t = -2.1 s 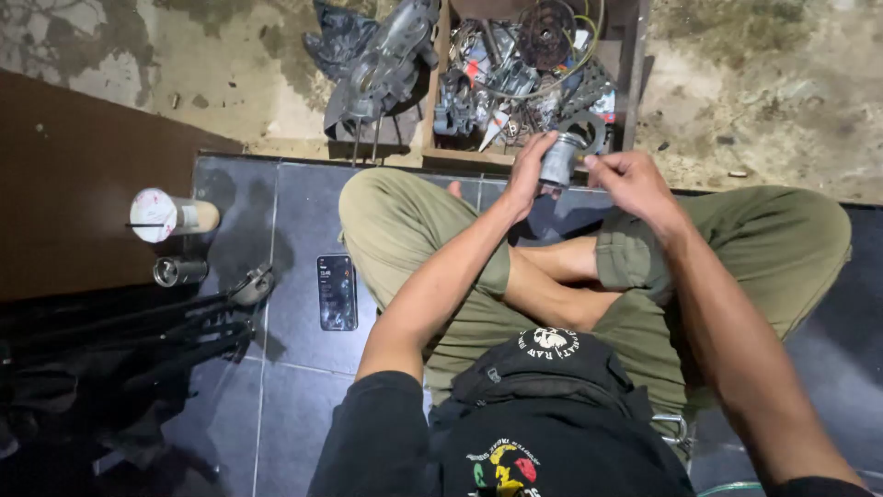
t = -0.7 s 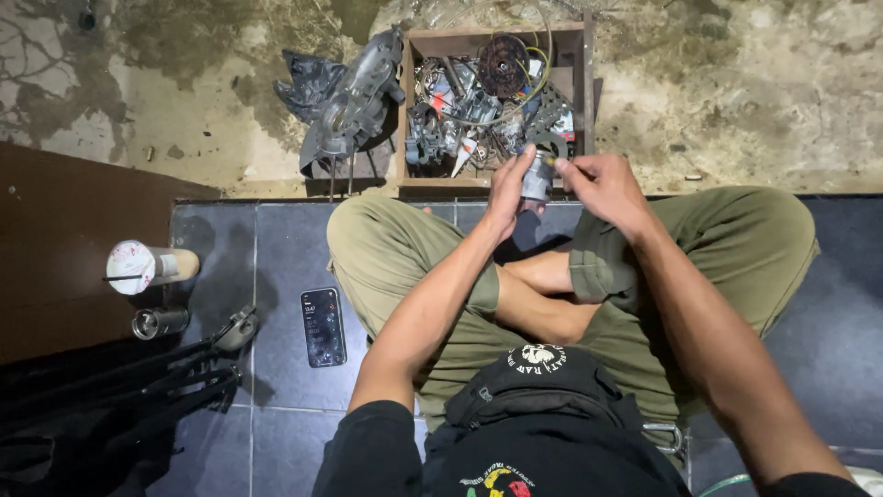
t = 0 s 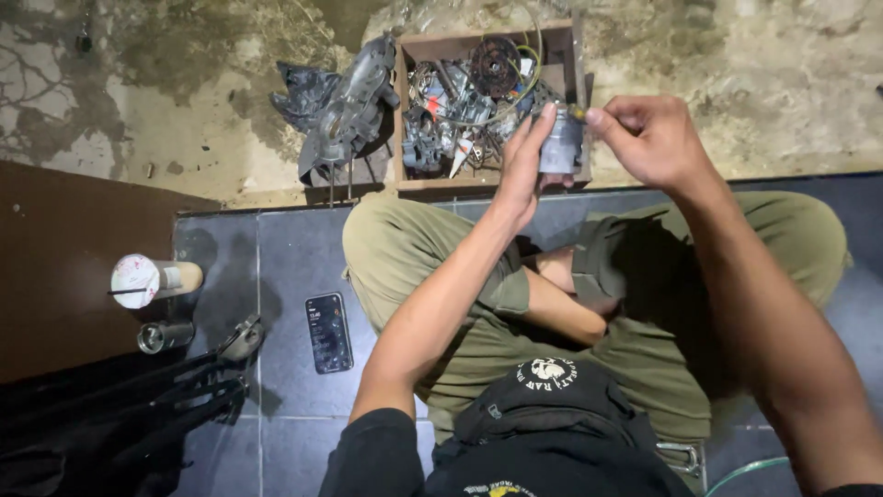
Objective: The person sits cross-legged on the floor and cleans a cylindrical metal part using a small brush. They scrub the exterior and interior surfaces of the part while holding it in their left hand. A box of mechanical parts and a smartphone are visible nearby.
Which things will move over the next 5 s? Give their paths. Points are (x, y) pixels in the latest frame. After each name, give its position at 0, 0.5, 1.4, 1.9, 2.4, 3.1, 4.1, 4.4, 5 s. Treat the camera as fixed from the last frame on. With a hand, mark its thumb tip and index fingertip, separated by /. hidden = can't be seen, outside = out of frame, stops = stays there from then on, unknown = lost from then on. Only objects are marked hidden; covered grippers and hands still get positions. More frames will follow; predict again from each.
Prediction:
silver metal piston: (560, 141) (521, 133) (523, 142) (526, 139) (521, 139) (515, 140) (522, 135) stops
small yellow-handled brush tool: (590, 117) (548, 108) (544, 146) (560, 124) (555, 141) (541, 148) (541, 148) (535, 153) (553, 137)
left hand: (551, 110)/(560, 117) (507, 93)/(523, 101) (500, 103)/(519, 125) (523, 118)/(530, 127) (510, 121)/(517, 129) (500, 118)/(511, 141) (509, 117)/(518, 135) (505, 117)/(512, 132) (512, 116)/(519, 132)
right hand: (592, 113)/(596, 137) (554, 106)/(560, 135) (549, 147)/(562, 168) (562, 126)/(562, 151) (552, 139)/(550, 162) (545, 153)/(552, 179) (544, 146)/(552, 178) (531, 156)/(544, 187) (557, 141)/(558, 171)

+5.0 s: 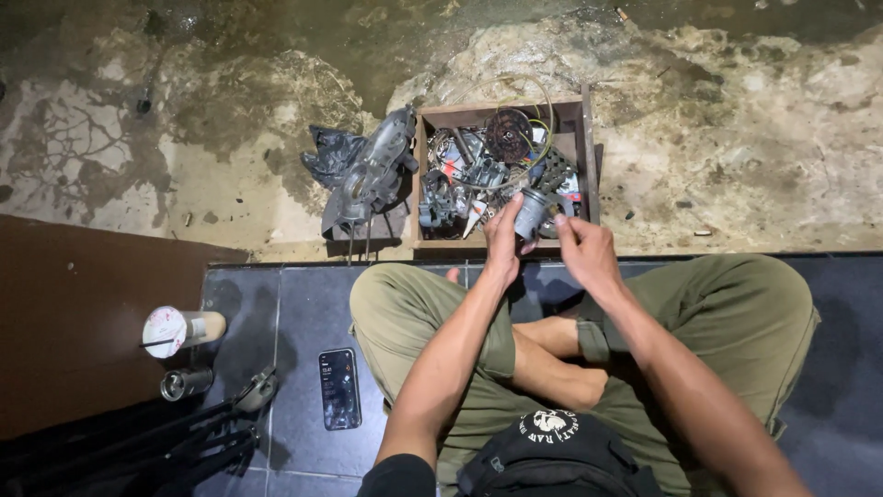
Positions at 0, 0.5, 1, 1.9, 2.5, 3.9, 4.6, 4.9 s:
small yellow-handled brush tool: (559, 217) (557, 221) (558, 218) (548, 232) (547, 233) (556, 227) (545, 239) (547, 234)
right hand: (563, 221)/(564, 248) (561, 221)/(563, 254) (560, 222)/(565, 251) (548, 230)/(557, 258) (544, 234)/(552, 263) (557, 232)/(559, 249) (546, 240)/(549, 262) (550, 242)/(550, 263)

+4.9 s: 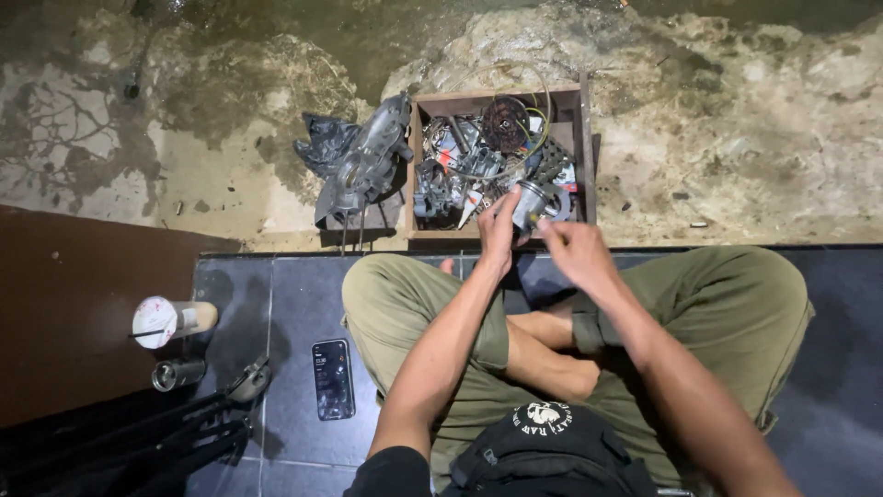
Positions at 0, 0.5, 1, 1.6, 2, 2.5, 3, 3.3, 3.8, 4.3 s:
small yellow-handled brush tool: (544, 224) (539, 229) (546, 226) (536, 230) (556, 209) (551, 221) (536, 231) stops
right hand: (547, 231)/(546, 252) (543, 232)/(547, 255) (545, 228)/(544, 243) (538, 233)/(545, 256) (558, 214)/(554, 231) (550, 229)/(549, 245) (539, 235)/(546, 257) (545, 235)/(545, 253) (537, 228)/(549, 259) (539, 236)/(546, 263)

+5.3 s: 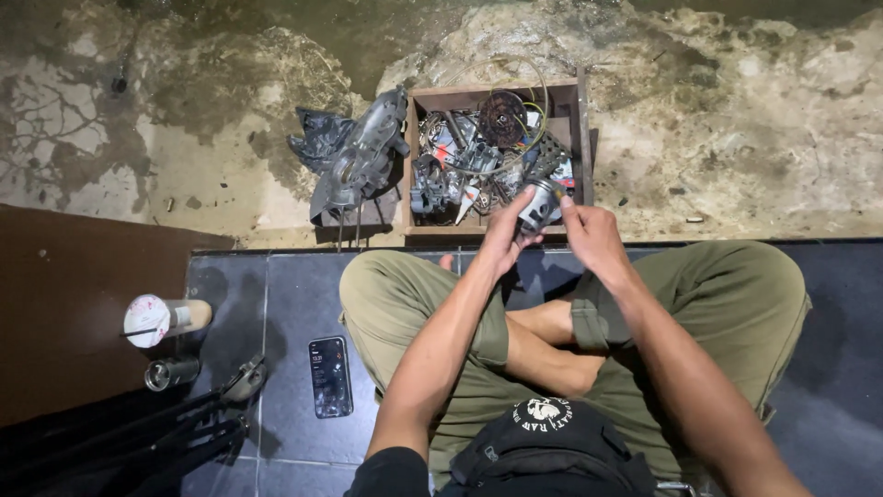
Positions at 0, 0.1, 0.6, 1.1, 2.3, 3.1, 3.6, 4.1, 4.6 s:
small yellow-handled brush tool: (564, 199) (550, 211) (544, 224) (541, 224) (549, 218) (554, 209) (557, 206) (555, 201) (554, 211)
left hand: (533, 187)/(538, 206) (527, 187)/(535, 205) (522, 188)/(530, 208) (510, 185)/(525, 203) (516, 189)/(527, 209) (519, 195)/(529, 214) (523, 195)/(531, 211) (538, 198)/(533, 200) (515, 191)/(521, 199)
right hand: (567, 201)/(577, 236) (554, 214)/(567, 247) (546, 227)/(556, 257) (545, 227)/(554, 255) (550, 223)/(557, 249) (557, 208)/(573, 243) (560, 206)/(576, 241) (558, 202)/(575, 239) (555, 212)/(573, 247)

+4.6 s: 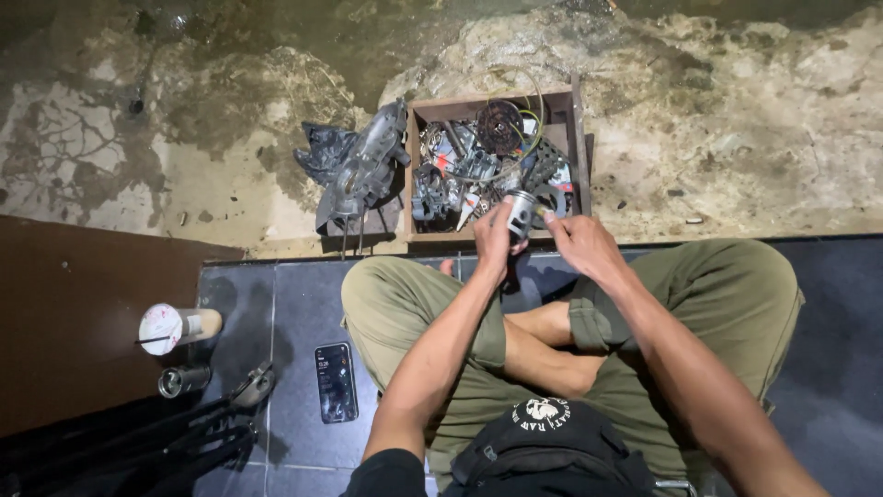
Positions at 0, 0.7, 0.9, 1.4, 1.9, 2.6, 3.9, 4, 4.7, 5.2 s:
small yellow-handled brush tool: (548, 215) (568, 203) (563, 195) (555, 207) (559, 205) (556, 208) (561, 211) (561, 210) (564, 214) (575, 212)
right hand: (548, 216)/(567, 251) (563, 200)/(560, 213) (559, 196)/(555, 207) (547, 205)/(548, 218) (552, 204)/(553, 218) (550, 209)/(551, 221) (548, 211)/(550, 221) (547, 213)/(549, 224) stops

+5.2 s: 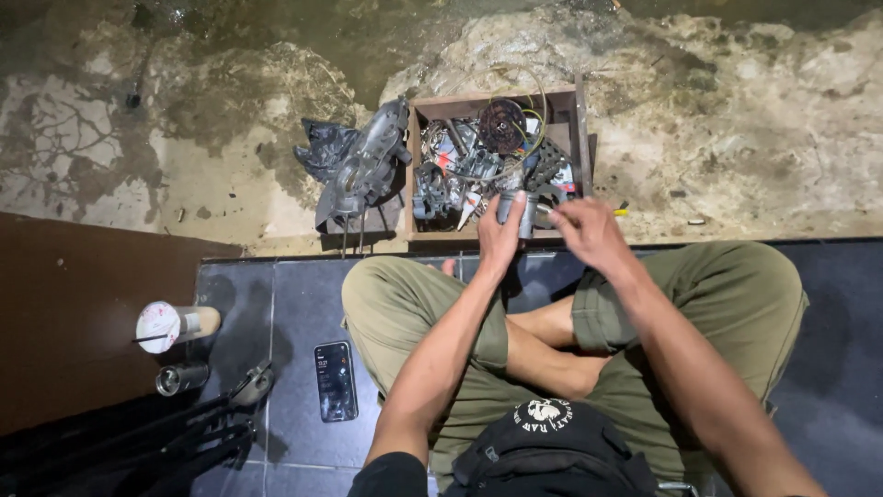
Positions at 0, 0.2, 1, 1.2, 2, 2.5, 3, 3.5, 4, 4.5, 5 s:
small yellow-handled brush tool: (579, 211) (576, 213) (578, 215) (575, 214) (564, 205) stops
left hand: (521, 195)/(512, 197) (529, 196)/(511, 193) (530, 197)/(515, 193) (526, 198)/(513, 194) (504, 189)/(533, 209) (505, 195)/(527, 209) (505, 197)/(521, 211) (510, 195)/(525, 212) (518, 197)/(528, 214) (520, 198)/(527, 214) (523, 202)/(523, 208)

